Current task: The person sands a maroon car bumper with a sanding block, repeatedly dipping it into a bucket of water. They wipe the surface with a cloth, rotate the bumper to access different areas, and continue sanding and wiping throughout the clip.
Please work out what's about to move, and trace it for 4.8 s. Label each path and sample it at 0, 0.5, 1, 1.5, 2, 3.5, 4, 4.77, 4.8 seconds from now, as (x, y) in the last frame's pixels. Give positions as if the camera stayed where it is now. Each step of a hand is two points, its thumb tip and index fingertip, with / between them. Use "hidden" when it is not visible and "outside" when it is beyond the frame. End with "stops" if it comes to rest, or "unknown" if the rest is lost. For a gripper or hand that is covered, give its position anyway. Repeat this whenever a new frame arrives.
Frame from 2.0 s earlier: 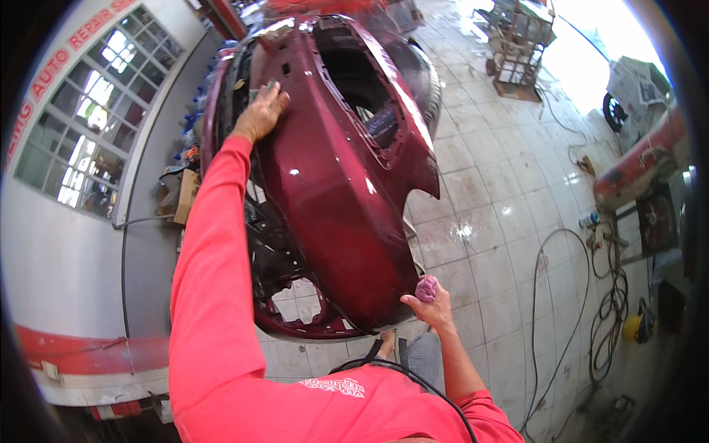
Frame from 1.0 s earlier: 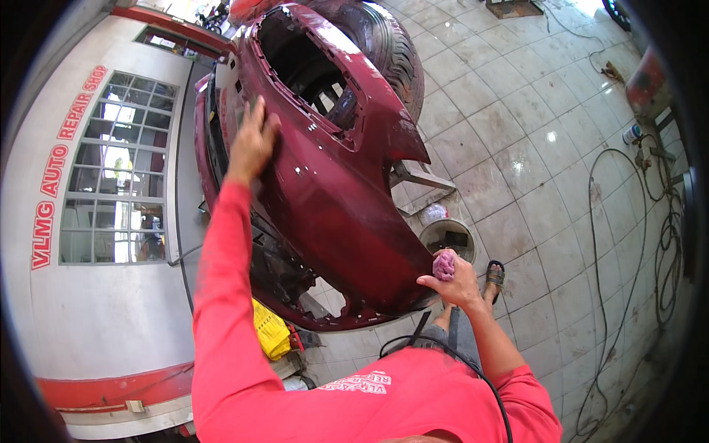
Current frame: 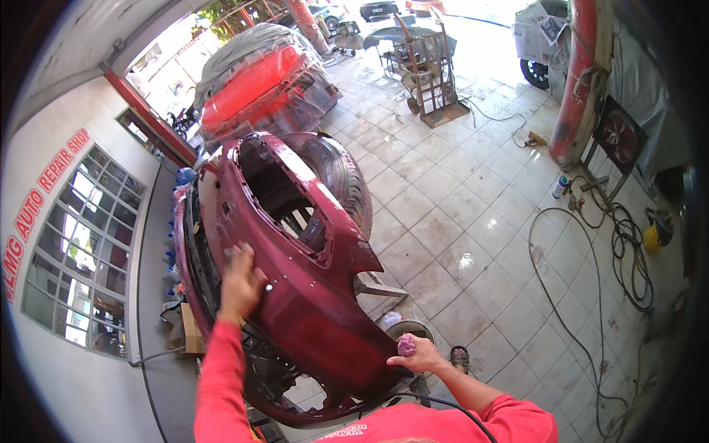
sanding block: (235, 257) (247, 287) (258, 320) (223, 246) (275, 328) (343, 285) (368, 276) (333, 296) (332, 305)
pink cloth: (407, 344) (411, 344) (418, 343) (450, 341) (550, 369) (299, 229) (306, 249) (315, 253) (316, 256)
maroon car bumper: (277, 271) (274, 270) (265, 289) (275, 288) (275, 288) (265, 277) (258, 273) (242, 243) (241, 249)
left hand: (266, 273)/(245, 245) (280, 320)/(265, 284) (301, 342)/(277, 310) (251, 240)/(229, 228) (312, 319)/(278, 308) (375, 264)/(340, 272) (383, 248)/(359, 266) (344, 264)/(328, 295) (335, 272)/(323, 306)
right hand: (388, 361)/(401, 347) (391, 363)/(406, 350) (398, 360)/(410, 343) (438, 342)/(441, 334) (550, 353)/(547, 358) (307, 238)/(291, 230) (333, 250)/(299, 246) (341, 250)/(315, 251) (342, 250)/(316, 252)

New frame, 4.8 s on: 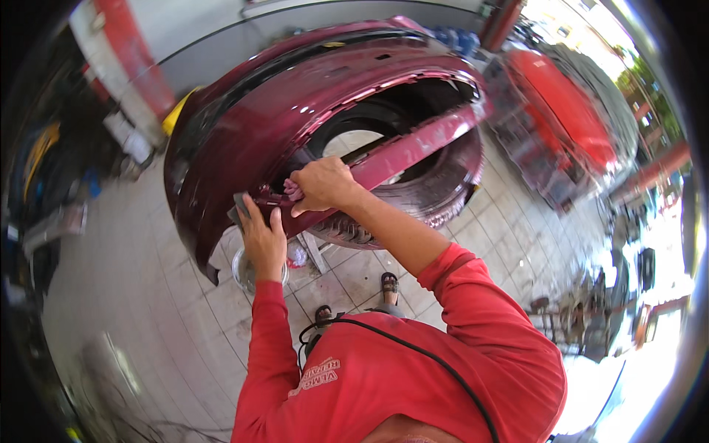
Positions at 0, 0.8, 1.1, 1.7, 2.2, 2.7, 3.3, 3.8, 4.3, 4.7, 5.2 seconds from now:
sanding block: (241, 206) (278, 221) (279, 221) (245, 247) (309, 208) (265, 225) (237, 219) (216, 267) (263, 219) (268, 228) (234, 224)
pink cloth: (294, 188) (287, 178) (289, 177) (338, 152) (325, 155) (323, 163) (327, 154) (317, 162) (330, 157) (327, 164) (323, 161)
maroon car bumper: (310, 102) (292, 100) (282, 105) (275, 109) (308, 89) (290, 95) (280, 104) (265, 110) (282, 105) (295, 95) (275, 110)
left hand: (278, 210)/(244, 197) (315, 200)/(273, 206) (322, 200)/(275, 209) (274, 216)/(239, 234) (348, 185)/(308, 186) (297, 198)/(259, 210) (230, 216)/(215, 221) (222, 249)/(213, 241) (295, 192)/(256, 207) (304, 198)/(263, 212) (246, 208)/(225, 197)
right hand: (297, 218)/(303, 188) (288, 187)/(289, 175) (289, 192)/(290, 174) (339, 175)/(339, 149) (320, 169)/(323, 156) (331, 183)/(322, 160) (327, 171)/(321, 149) (320, 179)/(312, 155) stops

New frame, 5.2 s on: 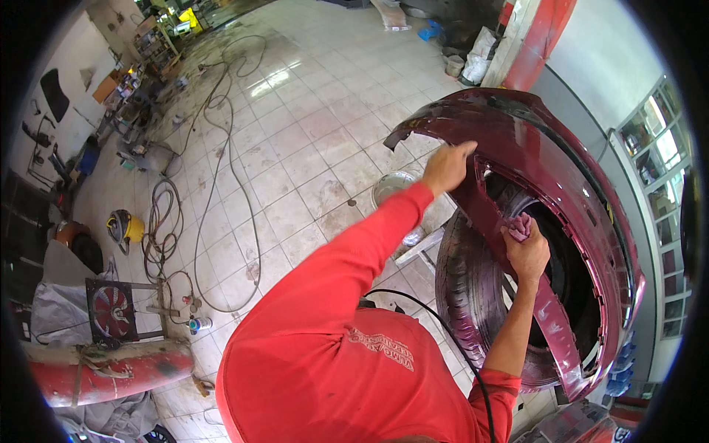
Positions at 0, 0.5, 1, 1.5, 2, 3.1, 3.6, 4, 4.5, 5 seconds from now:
sanding block: (451, 155) (453, 186) (433, 182) (425, 175) (448, 191) (419, 172) (432, 181) (420, 174) (427, 178) (413, 173)
maroon car bumper: (548, 177) (558, 181) (553, 177) (548, 175) (554, 177) (547, 172) (561, 186) stops
left hand: (467, 165)/(471, 145) (484, 219)/(468, 182) (473, 200)/(446, 173) (466, 184)/(438, 165) (485, 210)/(459, 178) (459, 180)/(432, 164) (469, 202)/(446, 174) (462, 187)/(437, 166) (464, 193)/(439, 169) (454, 183)/(427, 161)

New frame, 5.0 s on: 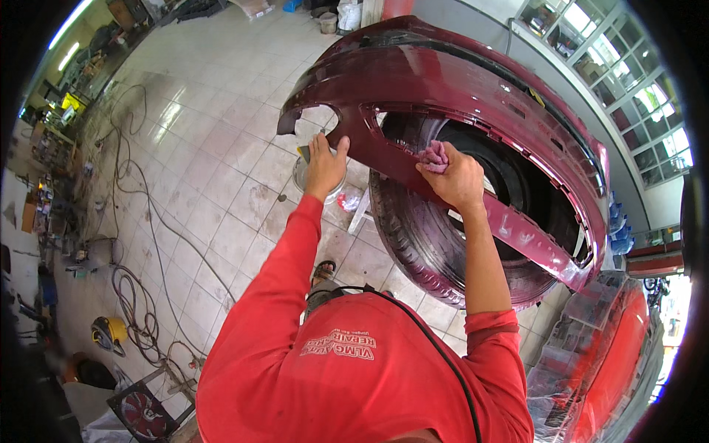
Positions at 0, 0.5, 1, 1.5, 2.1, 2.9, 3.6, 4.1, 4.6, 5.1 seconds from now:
sanding block: (310, 151) (340, 141) (333, 116) (356, 137) (329, 111) (338, 121) (355, 147) (320, 146) (358, 151) (339, 131)
maroon car bumper: (465, 94) (468, 94) (467, 94) (489, 107) (472, 97) (469, 97) (475, 100) (467, 94) (471, 96) (483, 107)
left hand: (354, 141)/(321, 132) (389, 154)/(352, 129) (378, 125)/(347, 103) (397, 162)/(370, 127) (365, 110)/(341, 94) (387, 131)/(352, 106) (397, 158)/(362, 134) (364, 136)/(326, 129) (401, 162)/(364, 135) (378, 141)/(349, 118)

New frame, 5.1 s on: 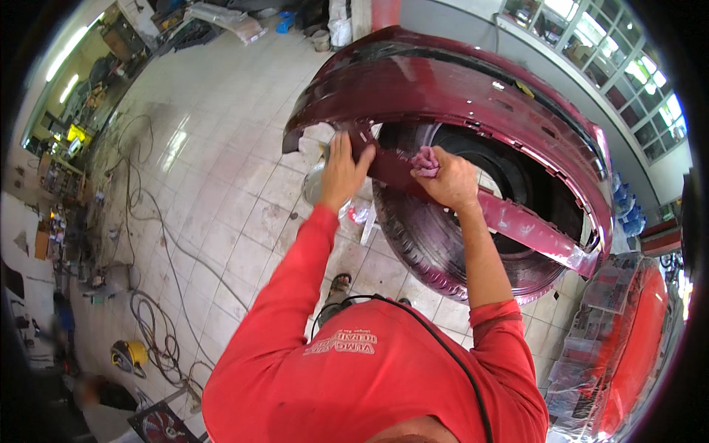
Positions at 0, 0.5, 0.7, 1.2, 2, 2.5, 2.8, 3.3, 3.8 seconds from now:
sanding block: (335, 147) (321, 131) (367, 161) (323, 134) (348, 154) (332, 136) (346, 156) (325, 163) (326, 169)
pink cloth: (425, 162) (420, 160) (426, 163) (418, 161) (436, 152) (414, 149) (420, 152) stops
maroon car bumper: (465, 105) (453, 100) (466, 105) (462, 104) (438, 99) (453, 96) (458, 95) (439, 92) (436, 89)
left hand: (372, 152)/(342, 133) (362, 132)/(329, 120) (409, 177)/(380, 141) (359, 135)/(335, 120) (393, 173)/(366, 144) (372, 141)/(346, 122) (389, 155)/(357, 134) (369, 150)/(336, 144) (372, 165)/(337, 154)
right hand: (416, 172)/(431, 162) (410, 171)/(425, 161) (419, 169)/(434, 161) (411, 171)/(423, 161) (414, 162)/(435, 149) (399, 162)/(419, 149) (404, 164)/(424, 153) stops

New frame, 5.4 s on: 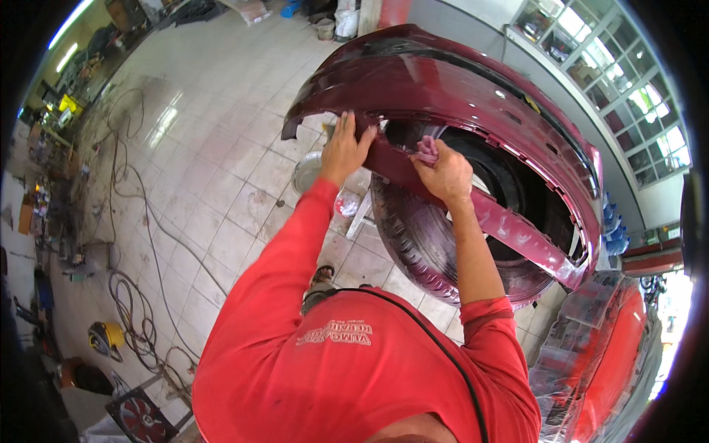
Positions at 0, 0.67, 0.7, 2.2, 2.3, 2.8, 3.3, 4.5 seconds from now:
sanding block: (335, 130) (353, 139) (351, 132) (352, 159) (329, 150) (346, 164) (342, 123) (347, 140)
pink cloth: (427, 151) (433, 158) (431, 157) (441, 154) (437, 152) (435, 153) (437, 150) (430, 156)
maroon car bumper: (465, 105) (457, 104) (456, 101) (442, 100) (441, 98) (452, 98) (443, 90) (457, 103)
left hand: (381, 138)/(355, 118) (399, 151)/(367, 126) (395, 144)/(364, 120) (398, 165)/(359, 142) (379, 149)/(342, 135) (385, 160)/(348, 140) (391, 135)/(357, 110) (388, 159)/(361, 126)

